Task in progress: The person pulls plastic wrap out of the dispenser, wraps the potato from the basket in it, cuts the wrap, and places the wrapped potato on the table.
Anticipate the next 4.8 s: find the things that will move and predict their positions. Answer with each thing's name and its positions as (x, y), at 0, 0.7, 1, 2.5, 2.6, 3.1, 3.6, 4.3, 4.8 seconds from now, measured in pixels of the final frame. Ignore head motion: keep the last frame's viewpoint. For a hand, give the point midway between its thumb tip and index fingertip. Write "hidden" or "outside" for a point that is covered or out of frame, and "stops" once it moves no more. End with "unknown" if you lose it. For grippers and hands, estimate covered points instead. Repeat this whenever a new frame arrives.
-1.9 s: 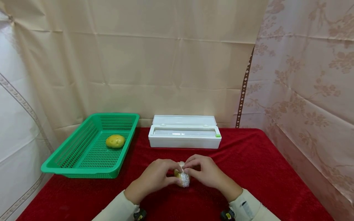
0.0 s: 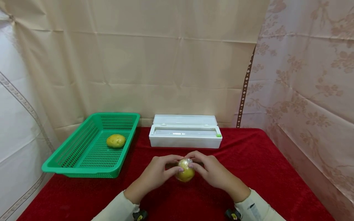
yellow potato in plastic wrap: (185, 171) (186, 173) (187, 173) (231, 154) (233, 153) (242, 153) stops
left hand: (185, 165) (184, 168) (184, 171) (220, 149) (223, 148) (231, 148) (234, 149) (234, 147) (220, 139)
right hand: (187, 162) (185, 168) (187, 168) (234, 150) (237, 150) (246, 150) (249, 151) (251, 151) (250, 144)

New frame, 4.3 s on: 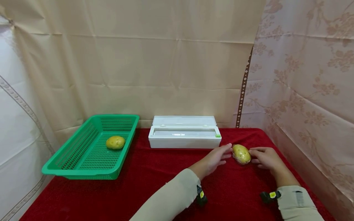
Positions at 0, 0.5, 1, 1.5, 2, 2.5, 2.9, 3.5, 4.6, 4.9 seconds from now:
left hand: (233, 147) (219, 139) (181, 119) (153, 112) (145, 120) (155, 133) (159, 136) (161, 135) (163, 133) (164, 131)
right hand: (250, 150) (249, 144) (232, 142) (223, 139) (217, 136) (210, 135) (209, 136) (208, 134) (207, 129) (207, 127)

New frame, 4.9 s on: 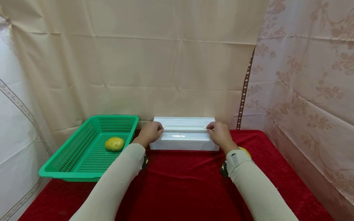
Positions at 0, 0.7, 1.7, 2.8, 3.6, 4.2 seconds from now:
clear plastic wrap sheet: (185, 131) (187, 131) (185, 132) (184, 130) (185, 126) (185, 124)
left hand: (164, 132) (172, 131) (163, 133) (158, 127) (155, 120) (154, 114)
right hand: (208, 129) (208, 127) (210, 129) (212, 127) (215, 121) (219, 115)

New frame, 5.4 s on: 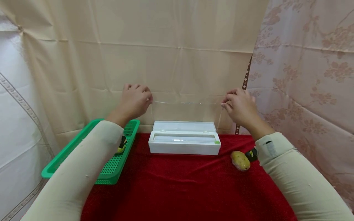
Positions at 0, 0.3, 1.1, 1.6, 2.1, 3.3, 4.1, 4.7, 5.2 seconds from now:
clear plastic wrap sheet: (185, 118) (186, 116) (186, 114) (186, 117) (186, 128) (184, 175) (184, 179) stops
left hand: (152, 102) (151, 99) (147, 94) (143, 100) (138, 119) (141, 205) (148, 217) (149, 210) (151, 201)
right hand: (223, 105) (225, 102) (229, 97) (235, 107) (237, 126) (229, 205) outside (220, 216) (216, 196)

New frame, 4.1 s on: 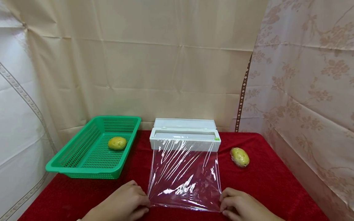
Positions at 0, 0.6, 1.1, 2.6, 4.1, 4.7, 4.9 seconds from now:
left hand: (150, 210) (151, 204) (153, 194) (148, 154) (115, 128) (118, 138) (117, 140)
right hand: (222, 214) (220, 209) (216, 190) (211, 167) stops

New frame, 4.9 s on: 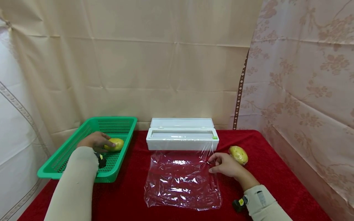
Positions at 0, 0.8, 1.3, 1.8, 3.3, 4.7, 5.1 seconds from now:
yellow potato: (114, 144) (114, 131) (118, 121) (130, 129) (180, 175) (183, 178) (183, 179)
left hand: (113, 142) (111, 129) (115, 120) (126, 127) (177, 171) (177, 175) (165, 194)
right hand: (210, 166) (210, 166) (210, 166) (210, 166) (210, 166) (210, 165) (211, 178)

